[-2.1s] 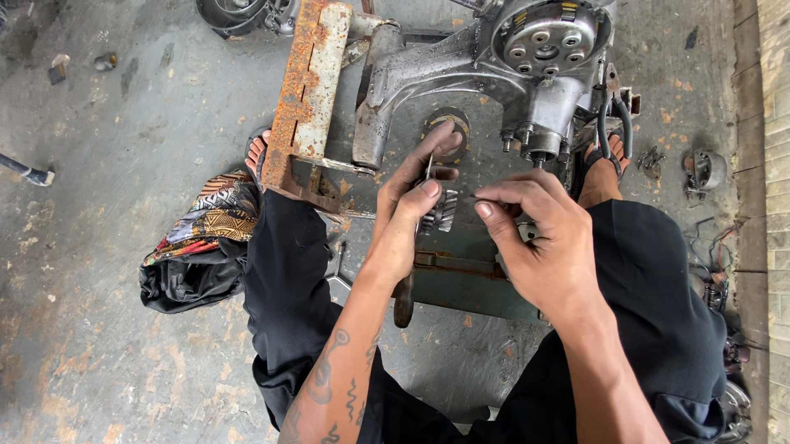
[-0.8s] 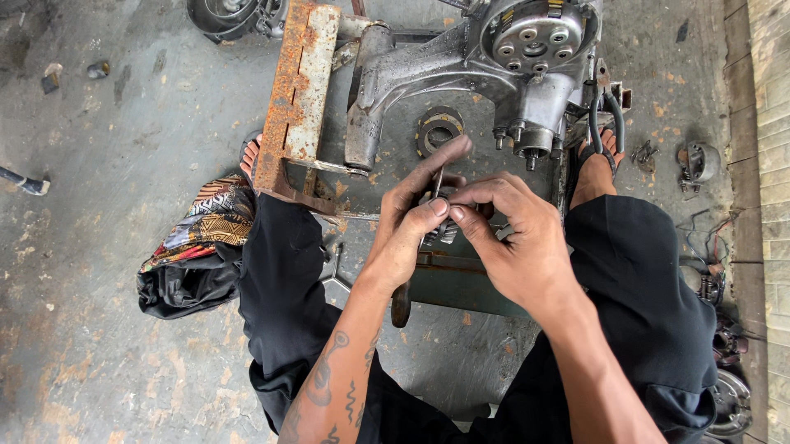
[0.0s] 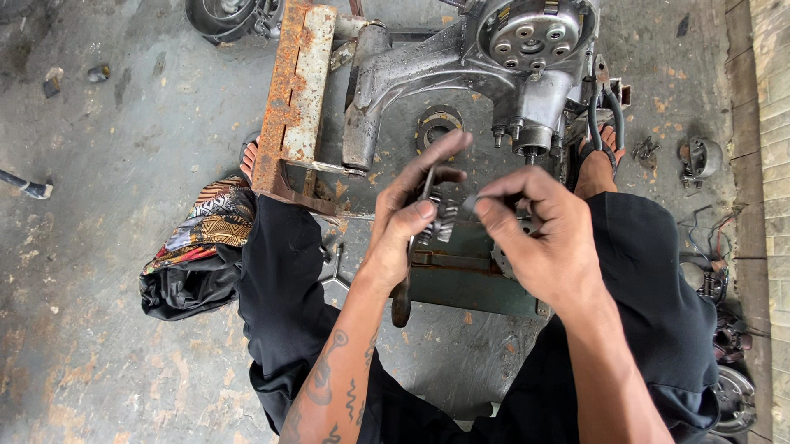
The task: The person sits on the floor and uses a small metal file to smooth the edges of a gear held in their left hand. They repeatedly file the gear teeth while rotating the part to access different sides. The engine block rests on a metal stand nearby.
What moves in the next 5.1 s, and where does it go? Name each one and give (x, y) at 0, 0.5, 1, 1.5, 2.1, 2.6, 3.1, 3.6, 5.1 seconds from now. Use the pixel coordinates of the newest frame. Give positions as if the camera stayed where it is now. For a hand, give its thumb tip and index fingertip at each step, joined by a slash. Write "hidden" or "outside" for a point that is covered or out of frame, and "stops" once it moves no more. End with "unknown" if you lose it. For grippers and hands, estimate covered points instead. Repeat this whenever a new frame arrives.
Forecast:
metal gear with round plate: (438, 212) (478, 210) (442, 206) (436, 200) (442, 208) (444, 208) (440, 207) (483, 212) (426, 198)
small flat gray filing piece: (470, 203) (516, 171) (460, 185) (449, 204) (458, 197) (466, 193) (462, 200) (510, 175) (463, 189)
left hand: (432, 213)/(458, 132) (482, 228)/(472, 136) (435, 189)/(446, 132) (443, 186)/(446, 130) (437, 189)/(449, 136) (438, 191)/(452, 137) (431, 191)/(449, 135) (497, 234)/(494, 155) (418, 174)/(429, 125)
right hand: (483, 204)/(479, 194) (523, 184)/(518, 179) (472, 184)/(472, 182) (447, 203)/(445, 192) (462, 197)/(460, 188) (475, 191)/(469, 185) (470, 200)/(464, 192) (516, 184)/(505, 182) (473, 188)/(468, 180)

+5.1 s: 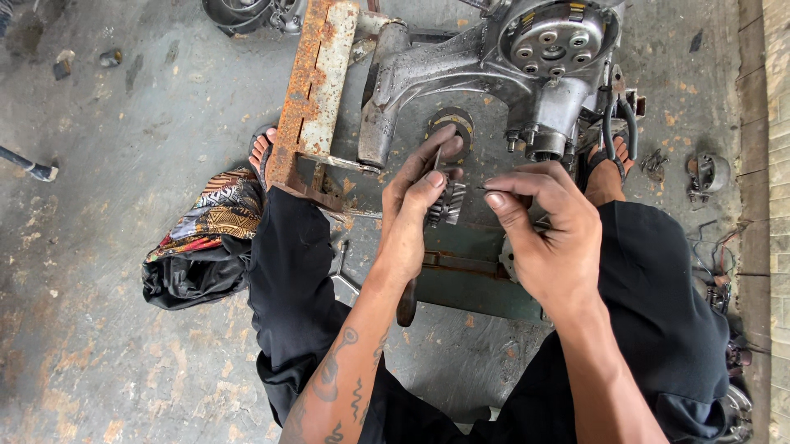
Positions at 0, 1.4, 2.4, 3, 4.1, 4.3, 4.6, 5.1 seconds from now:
metal gear with round plate: (446, 196) (462, 207) (449, 200) (500, 218) (457, 194) (462, 200) stops
small flat gray filing piece: (484, 189) (473, 196) (485, 200) (540, 190) (465, 200) (483, 186) (474, 191) (470, 192)
left hand: (441, 172)/(451, 124) (460, 199)/(479, 140) (438, 201)/(460, 128) (484, 220)/(495, 142) (455, 191)/(461, 134) (454, 188)/(465, 134) (460, 196)/(473, 137) (460, 195)/(475, 137)
right hand: (494, 188)/(490, 181) (474, 196)/(468, 187) (502, 197)/(495, 194) (549, 197)/(537, 188) (467, 200)/(461, 192) (496, 189)/(493, 179) (483, 193)/(483, 180) (476, 195)/(474, 181)

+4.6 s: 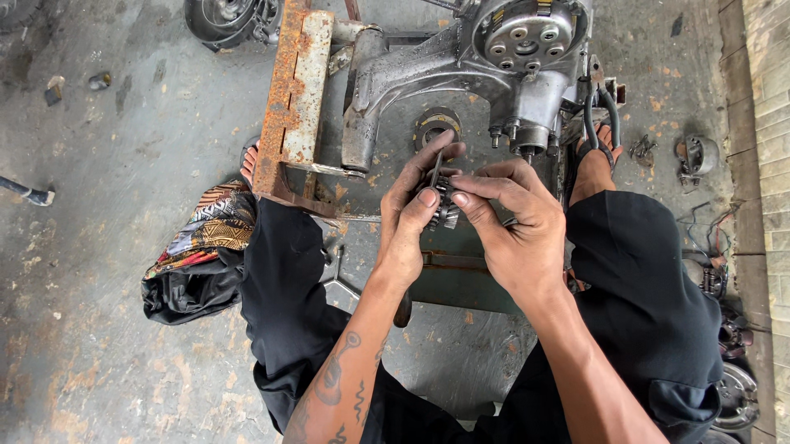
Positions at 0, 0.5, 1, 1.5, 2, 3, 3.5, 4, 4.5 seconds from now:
metal gear with round plate: (442, 200) (440, 201) (441, 199) (444, 200) (448, 202) (445, 201) (449, 201) stops
small flat gray filing piece: (451, 187) (447, 189) (463, 183) (492, 169) (472, 182) (465, 180) (466, 186) (471, 182) (465, 187)
left hand: (434, 193)/(447, 134) (434, 193)/(449, 134) (429, 193)/(445, 131) (433, 197)/(451, 135) (439, 200)/(454, 136) (433, 208)/(451, 134) (460, 221)/(464, 145) (447, 233)/(470, 148) (455, 234)/(467, 149)
right hand: (459, 189)/(458, 176) (453, 191)/(450, 177) (478, 185)/(472, 174) (501, 173)/(491, 154) (477, 184)/(483, 176) (469, 182)/(470, 172) (469, 187)/(467, 180) (475, 185)/(476, 176) (470, 189)/(468, 181)

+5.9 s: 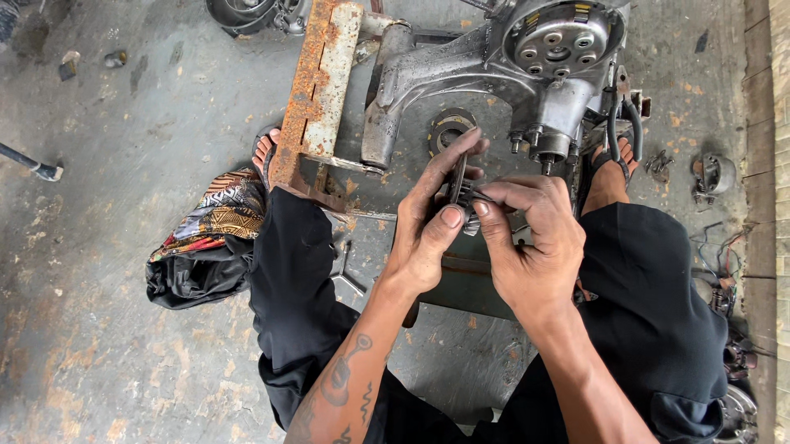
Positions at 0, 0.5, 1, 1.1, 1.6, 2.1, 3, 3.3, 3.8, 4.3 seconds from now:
metal gear with round plate: (460, 197) (472, 199) (471, 202) (469, 200) (477, 207) (479, 209) (480, 209) (509, 226) (468, 207) (466, 198)
small flat gray filing piece: (476, 196) (497, 190) (483, 189) (480, 193) (493, 188) (516, 187) (542, 174) (557, 187) (490, 192) (478, 200)
left hand: (462, 214)/(476, 132) (466, 208)/(478, 135) (470, 219)/(482, 140) (472, 218)/(482, 141) (474, 226)/(489, 144) (478, 229)/(496, 143) (473, 232)/(491, 143) (513, 261)/(514, 148) (455, 218)/(474, 137) (470, 214)/(478, 135)
right hand: (479, 199)/(486, 189) (507, 190)/(506, 184) (488, 194)/(493, 184) (484, 198)/(485, 189) (495, 190)/(496, 181) (526, 190)/(520, 184) (554, 182)/(541, 178) (550, 191)/(539, 185) (496, 196)/(501, 189) (481, 203)/(485, 195)

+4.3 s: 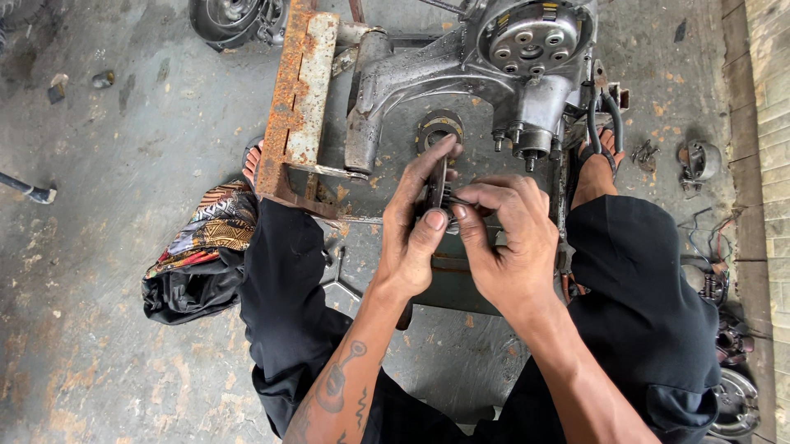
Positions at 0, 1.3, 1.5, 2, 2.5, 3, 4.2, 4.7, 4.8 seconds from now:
metal gear with round plate: (441, 199) (451, 206) (450, 205) (446, 203) (470, 217) (447, 203) (437, 202) stops
small flat gray filing piece: (454, 200) (469, 185) (471, 185) (459, 195) (493, 178) (472, 183) (457, 188) (472, 186) (475, 182)
left hand: (443, 214)/(450, 136) (446, 210)/(457, 144) (441, 215)/(455, 145) (448, 214)/(457, 145) (484, 251)/(484, 159) (440, 200)/(452, 139) (428, 187)/(435, 138) (431, 193)/(435, 140) (432, 195)/(437, 138)
right hand: (458, 203)/(461, 194) (472, 186)/(470, 179) (473, 187)/(470, 183) (463, 196)/(458, 192) (500, 186)/(490, 183) (479, 184)/(474, 181) (462, 189)/(462, 182) (478, 189)/(472, 184) (487, 186)/(483, 182)

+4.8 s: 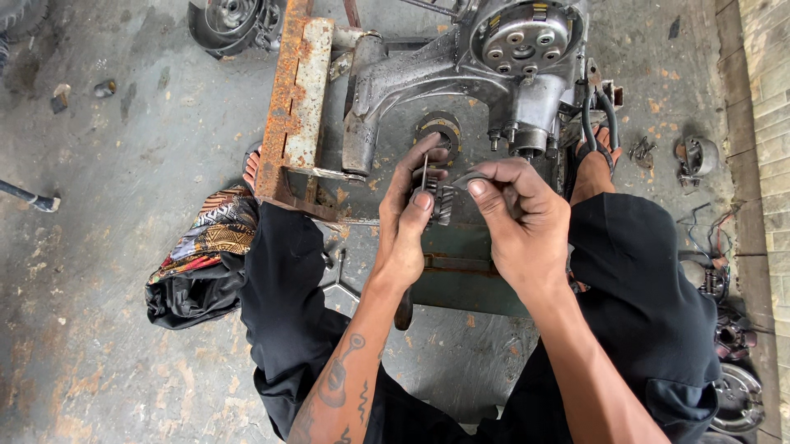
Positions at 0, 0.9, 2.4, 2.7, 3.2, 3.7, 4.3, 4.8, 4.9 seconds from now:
metal gear with round plate: (434, 200) (443, 203) (449, 210) (452, 214) (447, 211) (444, 202) (419, 208) (435, 209) (436, 211)
small flat gray filing piece: (469, 180) (464, 191) (487, 175) (466, 187) (489, 186) (474, 178) (443, 180) (453, 190) (456, 191)
left hand: (426, 192)/(430, 137) (439, 208)/(446, 140) (433, 226)/(455, 149) (447, 241)/(463, 154) (437, 229)/(455, 149) (444, 224)/(443, 155) (403, 198)/(422, 142) (423, 214)/(438, 144) (429, 219)/(443, 144)
right hand: (480, 183)/(477, 179) (471, 192)/(465, 187) (497, 179)/(493, 176) (466, 189)/(468, 182) (493, 185)/(482, 178) (482, 182)/(476, 176) (448, 182)/(451, 179) (454, 192)/(455, 184) (457, 192)/(459, 184)

